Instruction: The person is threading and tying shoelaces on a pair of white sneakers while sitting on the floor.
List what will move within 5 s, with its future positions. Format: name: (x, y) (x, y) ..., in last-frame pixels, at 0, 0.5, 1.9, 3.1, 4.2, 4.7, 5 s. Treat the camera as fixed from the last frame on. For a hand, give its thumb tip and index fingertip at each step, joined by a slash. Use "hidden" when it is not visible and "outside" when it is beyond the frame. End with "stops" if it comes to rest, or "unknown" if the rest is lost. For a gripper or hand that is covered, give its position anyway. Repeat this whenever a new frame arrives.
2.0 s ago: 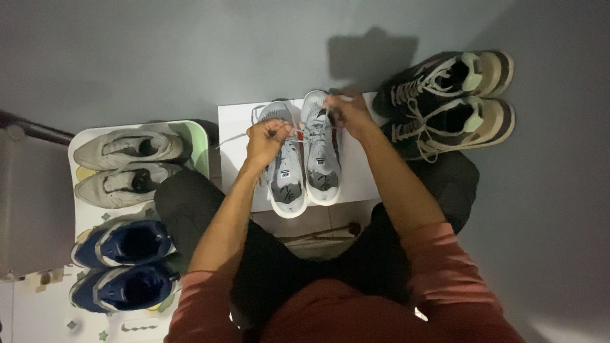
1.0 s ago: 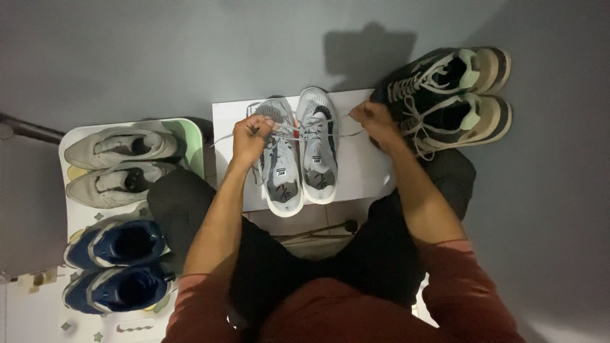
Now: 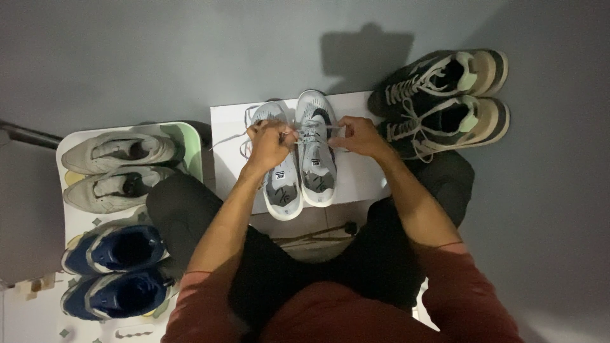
left hand: (296, 136)/(295, 138) (287, 127)/(284, 132) (272, 125)/(272, 132) (265, 114)/(267, 122) (264, 119)/(266, 125) (257, 112)/(264, 117) (236, 104)/(249, 109)
right hand: (330, 142)/(339, 130) (336, 141)/(341, 141) (334, 145)/(337, 138) (336, 139)/(341, 134) (341, 128)/(338, 122) (342, 138)/(338, 129) (338, 136)/(340, 130)

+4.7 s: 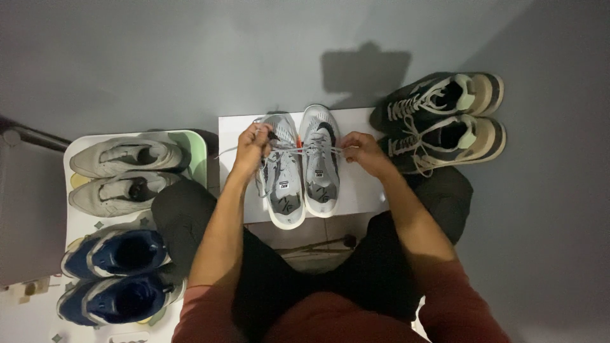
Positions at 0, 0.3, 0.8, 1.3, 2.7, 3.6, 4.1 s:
left hand: (264, 126)/(270, 130) (243, 117)/(256, 122) (247, 120)/(254, 128) (300, 154)/(299, 146) (284, 143)/(282, 152) (274, 144)/(279, 143) (277, 138)/(276, 134)
right hand: (344, 153)/(341, 144) (340, 151)/(343, 145) (340, 148)/(341, 141) (339, 153)/(336, 143) (329, 150)/(329, 147) (328, 152)/(327, 144) (332, 152)/(332, 140)

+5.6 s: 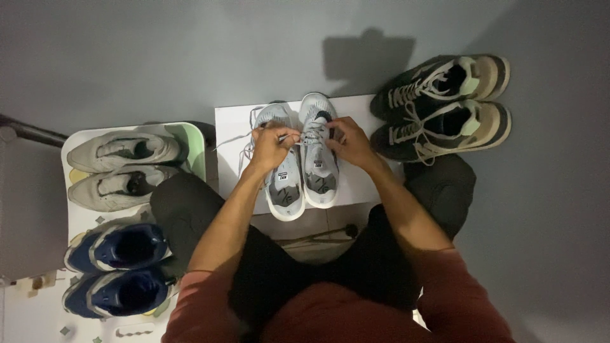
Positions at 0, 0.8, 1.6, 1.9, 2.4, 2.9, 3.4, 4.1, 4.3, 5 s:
right hand: (326, 140)/(327, 124) (320, 137)/(317, 134) (324, 136)/(322, 133) (320, 143)/(321, 139) (324, 124)/(323, 129) (318, 135)/(317, 131) (322, 129)/(323, 131) (317, 135)/(317, 133) (321, 130)/(320, 131) (327, 132)/(320, 134)

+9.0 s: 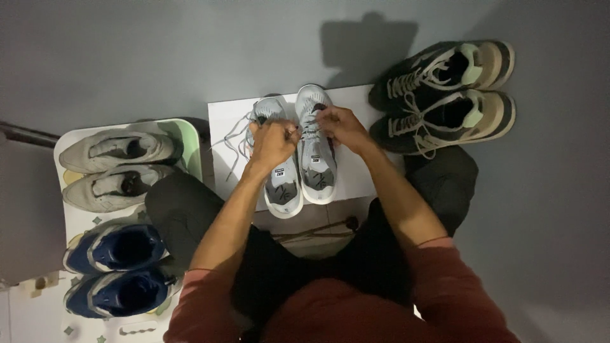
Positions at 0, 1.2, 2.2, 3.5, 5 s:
light grey shoelace: (310, 129) (302, 130) (311, 113) (312, 123) (320, 131)
left hand: (293, 133)/(292, 142) (287, 127)/(293, 127) (291, 118)/(303, 107) (308, 119)/(312, 121) (309, 129)/(310, 135)
right hand: (320, 124)/(317, 121) (314, 144)/(310, 136) (330, 110)/(331, 112) (337, 120)/(342, 105) (338, 140)/(334, 142)

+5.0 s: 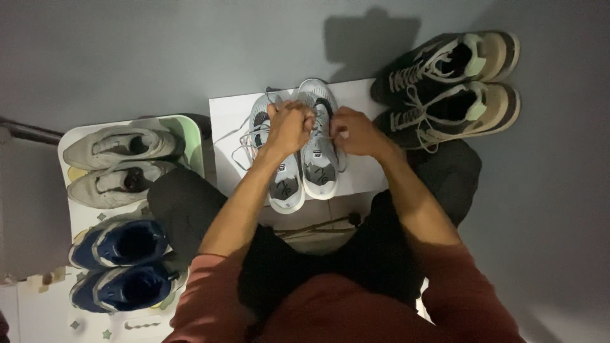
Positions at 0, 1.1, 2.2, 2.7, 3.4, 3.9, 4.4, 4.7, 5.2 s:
left hand: (310, 122)/(311, 128) (290, 130)/(293, 126) (315, 139)/(312, 132) (316, 138)/(315, 133) (314, 135)/(312, 131) (316, 137)/(312, 136) (313, 122)/(309, 125) (299, 118)/(302, 120) (289, 132)/(290, 137)
right hand: (339, 133)/(335, 136) (336, 115)/(339, 107) (329, 128)/(331, 131) (329, 125)/(328, 128) (321, 129)/(320, 126) (323, 126)/(324, 123) (335, 126)/(321, 108) (338, 130)/(327, 116) (344, 129)/(342, 128)

